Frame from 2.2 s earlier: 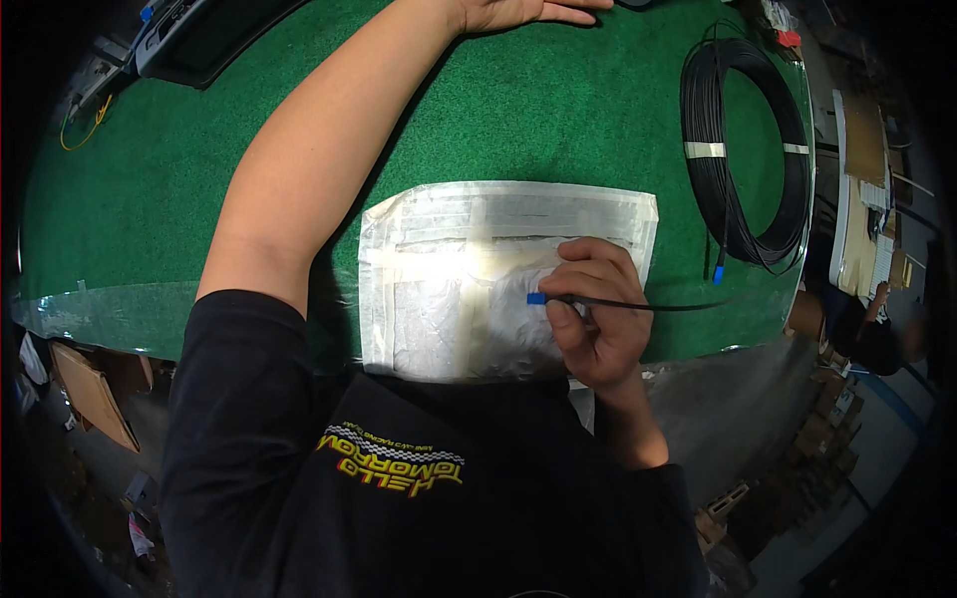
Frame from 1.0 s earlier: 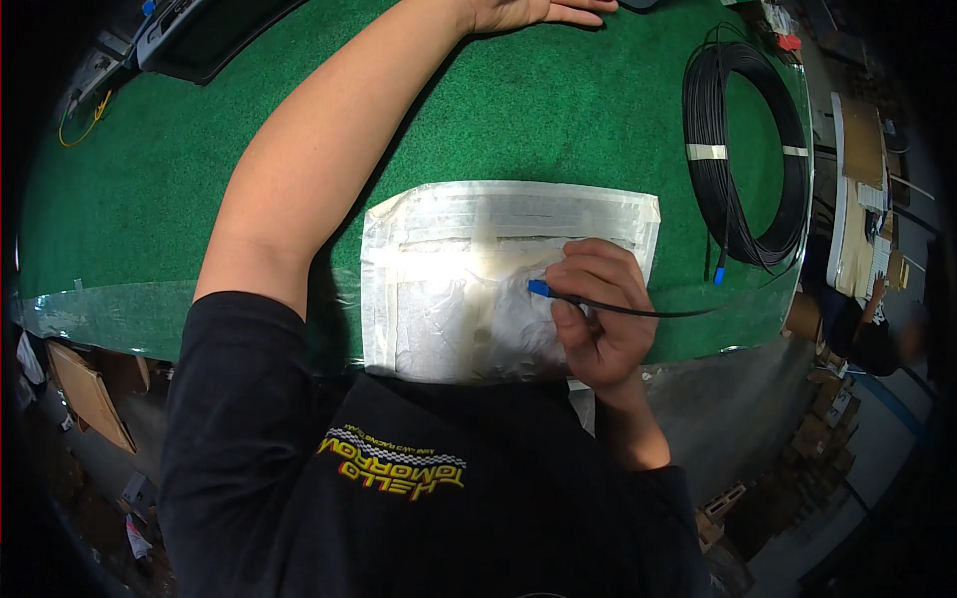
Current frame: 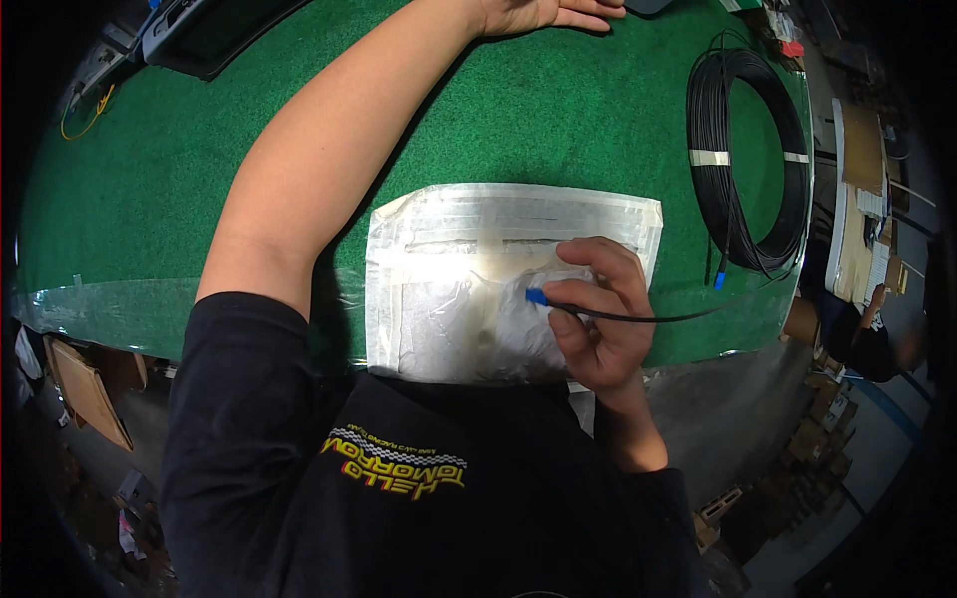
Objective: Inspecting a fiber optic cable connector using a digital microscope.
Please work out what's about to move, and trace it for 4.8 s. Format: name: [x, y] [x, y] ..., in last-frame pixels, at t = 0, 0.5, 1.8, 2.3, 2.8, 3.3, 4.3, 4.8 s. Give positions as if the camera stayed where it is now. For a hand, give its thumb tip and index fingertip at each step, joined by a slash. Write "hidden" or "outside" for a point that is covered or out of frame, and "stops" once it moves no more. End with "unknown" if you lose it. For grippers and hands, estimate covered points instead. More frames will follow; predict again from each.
black fiber optic cable end with blue connector: [537, 296] [531, 306] [527, 315] [528, 301] [534, 294] [536, 290] [553, 304] [563, 305]
right hand: [545, 311]/[552, 287] [536, 321]/[542, 289] [534, 337]/[536, 302] [535, 329]/[541, 296] [543, 321]/[545, 291] [548, 310]/[552, 284] [560, 308]/[564, 286] [569, 307]/[569, 285]

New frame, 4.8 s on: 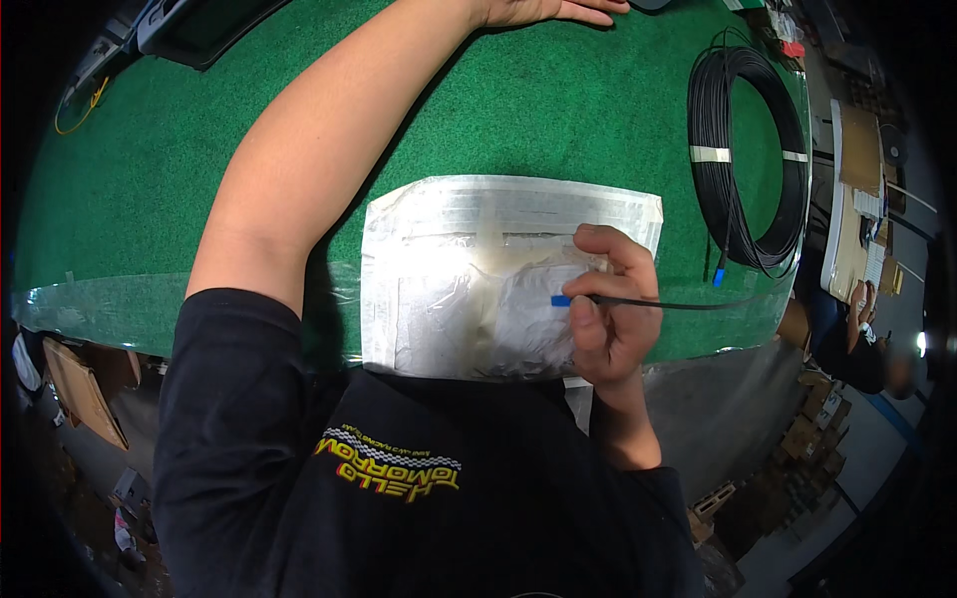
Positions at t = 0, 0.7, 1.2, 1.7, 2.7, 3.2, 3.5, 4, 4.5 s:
black fiber optic cable end with blue connector: [562, 300] [556, 294] [556, 301] [554, 308] [537, 288] [537, 298] [543, 306] [533, 296] [527, 291]
right hand: [569, 302]/[569, 280] [565, 298]/[564, 279] [559, 303]/[561, 282] [557, 309]/[560, 285] [546, 309]/[550, 279] [547, 312]/[548, 282] [547, 316]/[550, 286] [540, 318]/[541, 286] [536, 321]/[538, 286]

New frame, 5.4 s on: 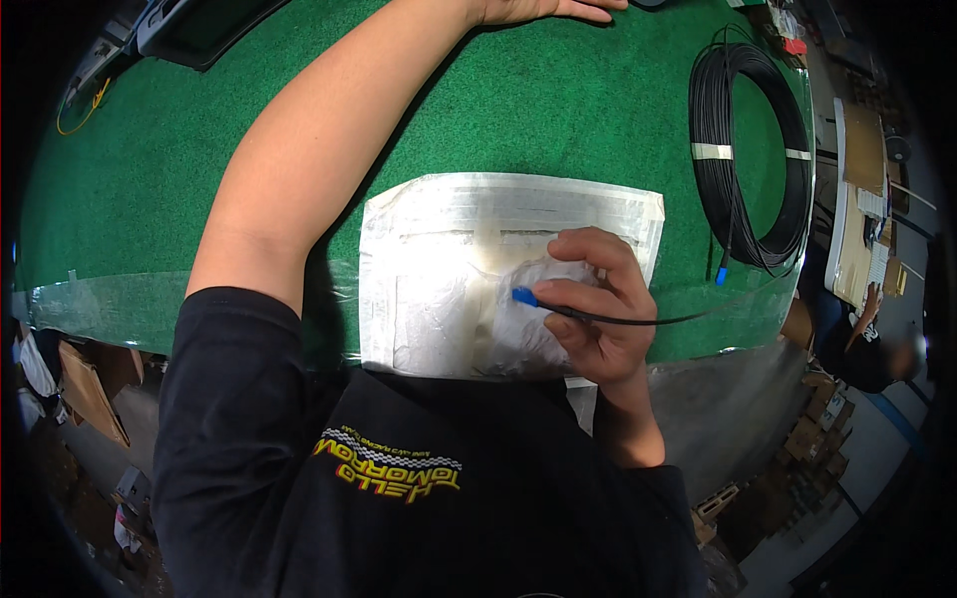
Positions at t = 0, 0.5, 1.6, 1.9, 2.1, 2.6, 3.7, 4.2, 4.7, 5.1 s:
black fiber optic cable end with blue connector: [525, 296] [516, 295] [542, 305] [535, 287] [544, 293] [546, 290] [559, 298] [561, 299] [556, 297] [544, 289]
right hand: [536, 327]/[538, 288] [529, 332]/[529, 290] [550, 318]/[552, 286] [547, 308]/[551, 281] [553, 309]/[555, 283] [558, 301]/[559, 280] [568, 298]/[566, 279] [566, 300]/[566, 278] [561, 300]/[562, 277] [552, 303]/[555, 278]

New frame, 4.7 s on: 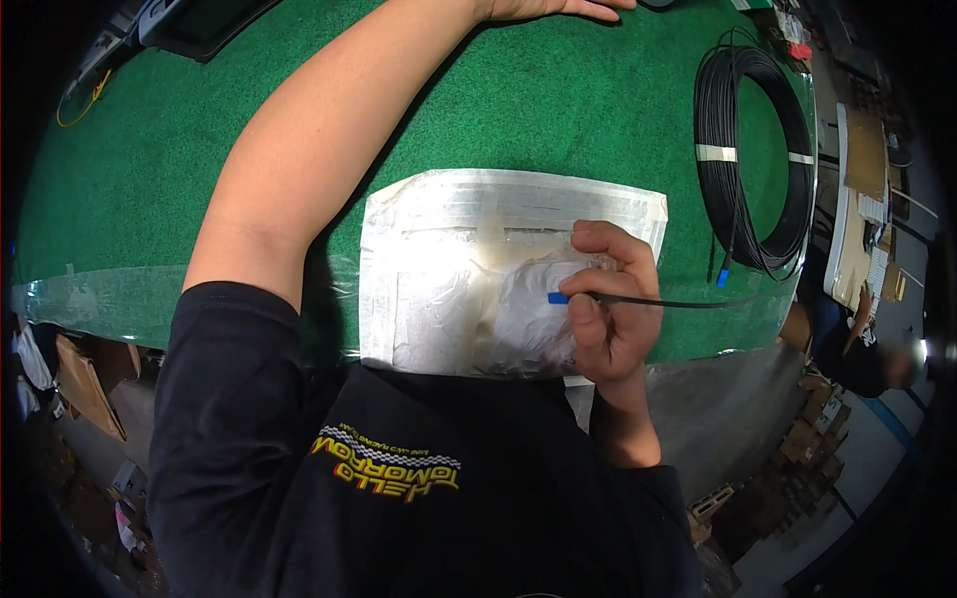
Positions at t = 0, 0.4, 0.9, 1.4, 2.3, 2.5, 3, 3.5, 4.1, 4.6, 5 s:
black fiber optic cable end with blue connector: [558, 298] [546, 289] [543, 297] [581, 260] outside outside outside outside stops
right hand: [564, 300]/[564, 278] [554, 303]/[558, 279] [546, 310]/[551, 285] [603, 285]/[592, 249] [588, 12]/outside [589, 13]/outside outside outside outside outside outside

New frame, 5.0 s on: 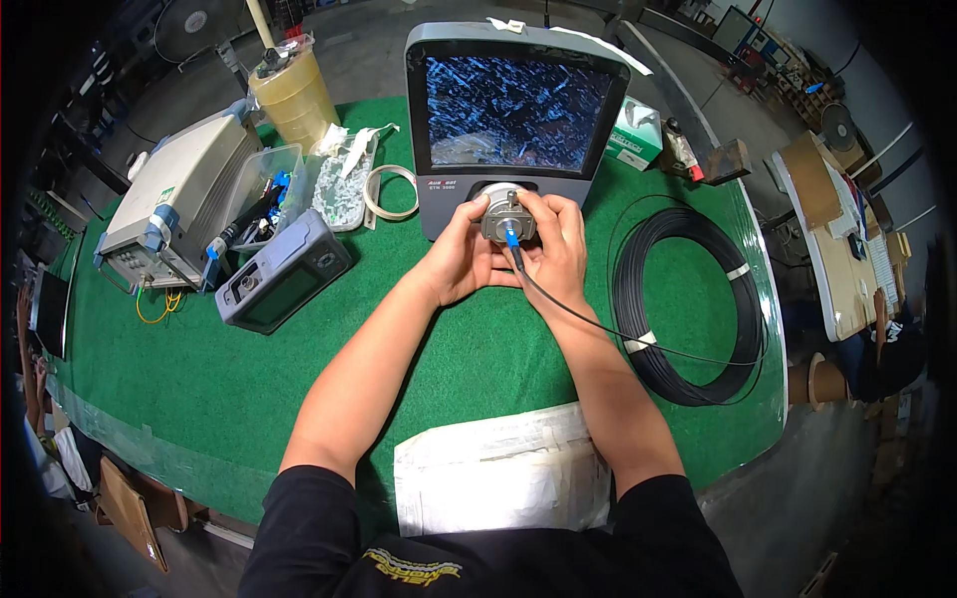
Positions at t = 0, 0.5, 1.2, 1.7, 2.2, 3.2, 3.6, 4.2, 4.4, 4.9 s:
left hand: [480, 192]/[529, 218] [508, 199]/[506, 187] [512, 199]/[502, 190] [513, 200]/[503, 193] [510, 197]/[508, 188] [511, 199]/[504, 190] [508, 199]/[511, 190] [509, 199]/[505, 194] [513, 201]/[503, 196] [511, 199]/[498, 191]
right hand: [511, 238]/[521, 193] [517, 240]/[540, 195] [539, 224]/[541, 210] [538, 222]/[537, 216] [544, 215]/[537, 224] [541, 220]/[538, 221] stops

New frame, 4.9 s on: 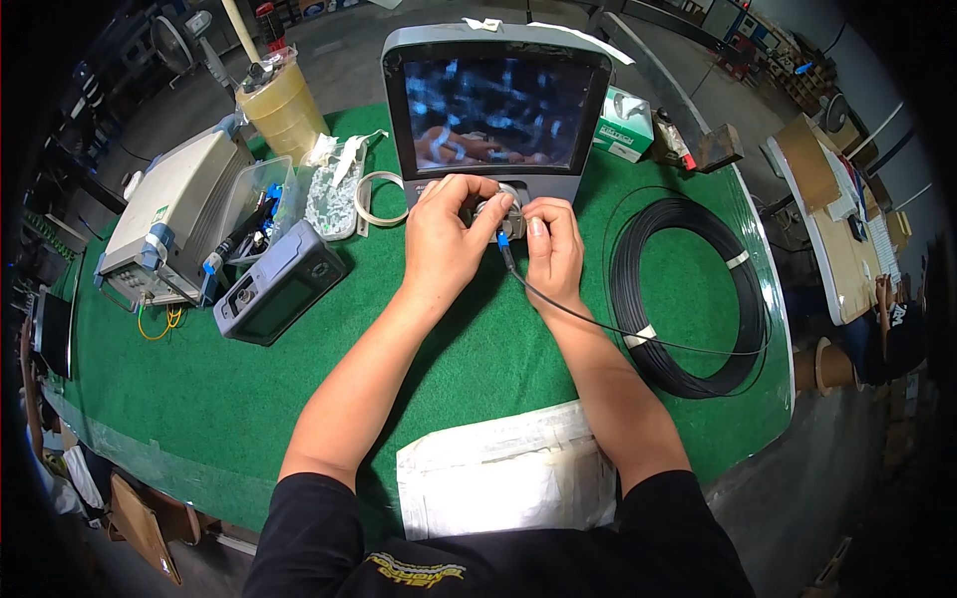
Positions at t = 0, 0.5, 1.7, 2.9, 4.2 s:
left hand: [500, 199]/[487, 191] [466, 197]/[499, 230] [460, 207]/[520, 226] [464, 200]/[520, 224] [461, 203]/[508, 217]
right hand: [533, 221]/[531, 217] [484, 243]/[524, 198] [488, 241]/[519, 199] [494, 240]/[510, 202] [491, 242]/[506, 203]

